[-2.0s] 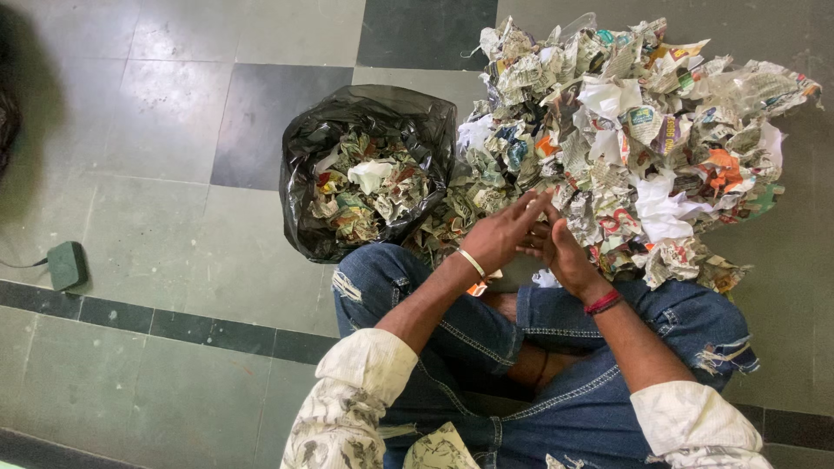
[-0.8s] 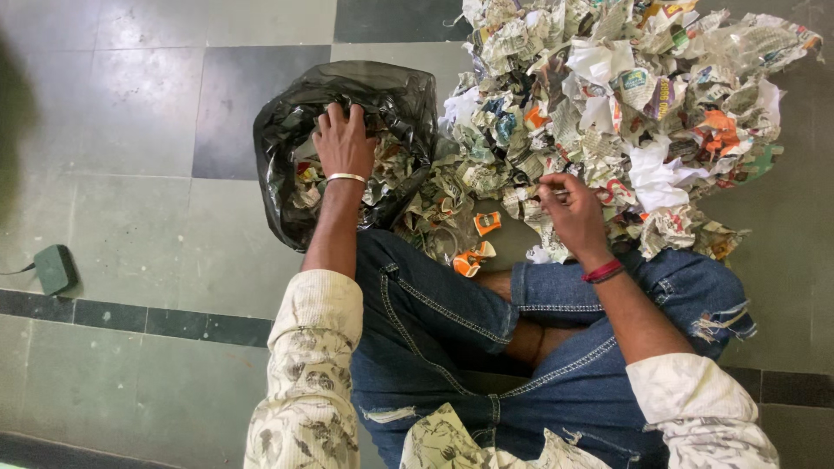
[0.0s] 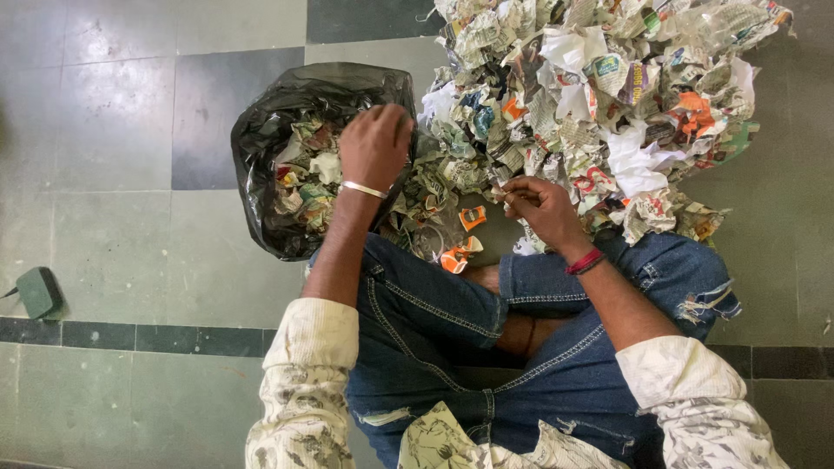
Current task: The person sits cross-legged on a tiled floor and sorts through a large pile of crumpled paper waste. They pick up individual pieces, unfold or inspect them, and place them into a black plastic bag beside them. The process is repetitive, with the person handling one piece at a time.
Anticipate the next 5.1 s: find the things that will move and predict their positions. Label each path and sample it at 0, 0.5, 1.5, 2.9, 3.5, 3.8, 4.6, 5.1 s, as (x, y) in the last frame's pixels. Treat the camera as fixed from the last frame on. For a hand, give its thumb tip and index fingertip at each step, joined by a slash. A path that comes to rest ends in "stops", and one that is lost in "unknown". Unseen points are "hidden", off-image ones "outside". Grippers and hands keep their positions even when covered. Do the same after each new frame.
yellowish crumpled newspaper piece: hidden (519, 191) (519, 207) (543, 209) (529, 204) (526, 200) (511, 225) (528, 204)
whitish crumpled newspaper scrap: hidden (483, 176) (439, 148) (475, 170) (477, 176) (471, 172) (471, 212) (508, 208)
left hand: (408, 121)/(402, 118) (476, 169)/(485, 156) (445, 156)/(448, 146) (484, 184)/(480, 145) (473, 168)/(482, 164) (446, 143)/(462, 149) (477, 184)/(487, 172) (515, 195)/(524, 182)
right hand: (510, 199)/(504, 189) (520, 189)/(517, 168) (545, 187)/(532, 183) (545, 187)/(544, 195) (528, 182)/(519, 203) (526, 183)/(516, 209) (498, 229)/(492, 222) (515, 205)/(512, 205)

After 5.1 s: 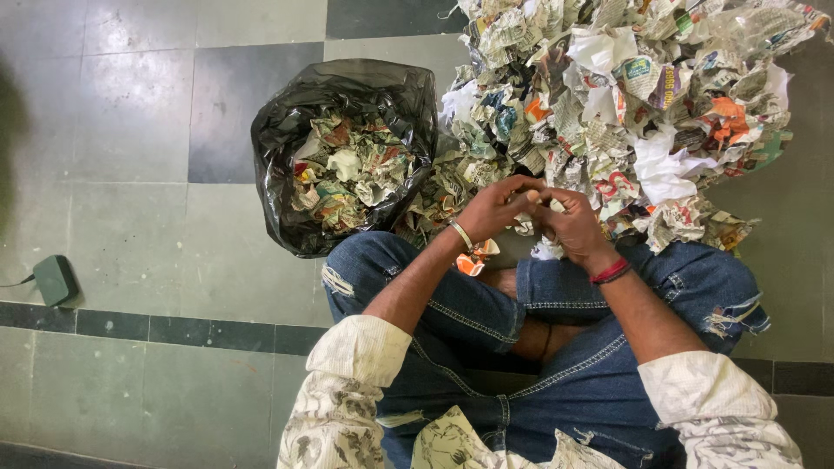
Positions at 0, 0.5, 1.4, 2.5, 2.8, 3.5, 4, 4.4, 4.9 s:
cream paper scrap: hidden hidden hidden (446, 136) (343, 130) hidden hidden hidden hidden
small newspaper scrap with orange print: (525, 221) (525, 221) (525, 221) (518, 225) (524, 219) (523, 210) (543, 207) (548, 209) (540, 193)
left hand: (532, 199)/(541, 186) (526, 202)/(542, 188) (363, 105)/(357, 120) (440, 144)/(436, 136) (348, 156)/(330, 126) (393, 162)/(371, 143) (398, 122)/(377, 110) (468, 135)/(456, 119) (545, 261)/(547, 198)
right hand: (531, 209)/(528, 209) (525, 206)/(539, 201) (549, 196)/(546, 176) (505, 238)/(513, 206) (512, 234)/(516, 206) (523, 206)/(522, 196) (543, 197)/(534, 203) (530, 204)/(517, 195) (549, 194)/(543, 220)

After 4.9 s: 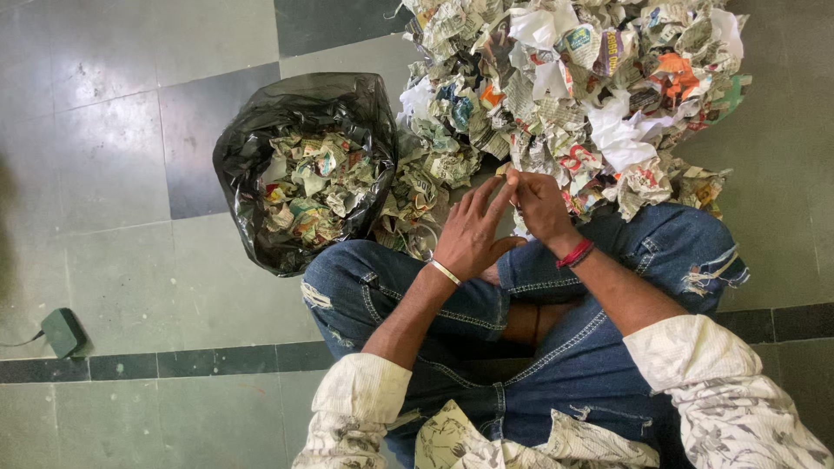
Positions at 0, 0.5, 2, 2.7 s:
left hand: (521, 242)/(512, 178) (495, 216)/(494, 170) (410, 154)/(387, 124) (478, 204)/(477, 189)
right hand: (515, 173)/(516, 200) (529, 179)/(478, 161) (510, 188)/(521, 171) (494, 201)/(498, 165)

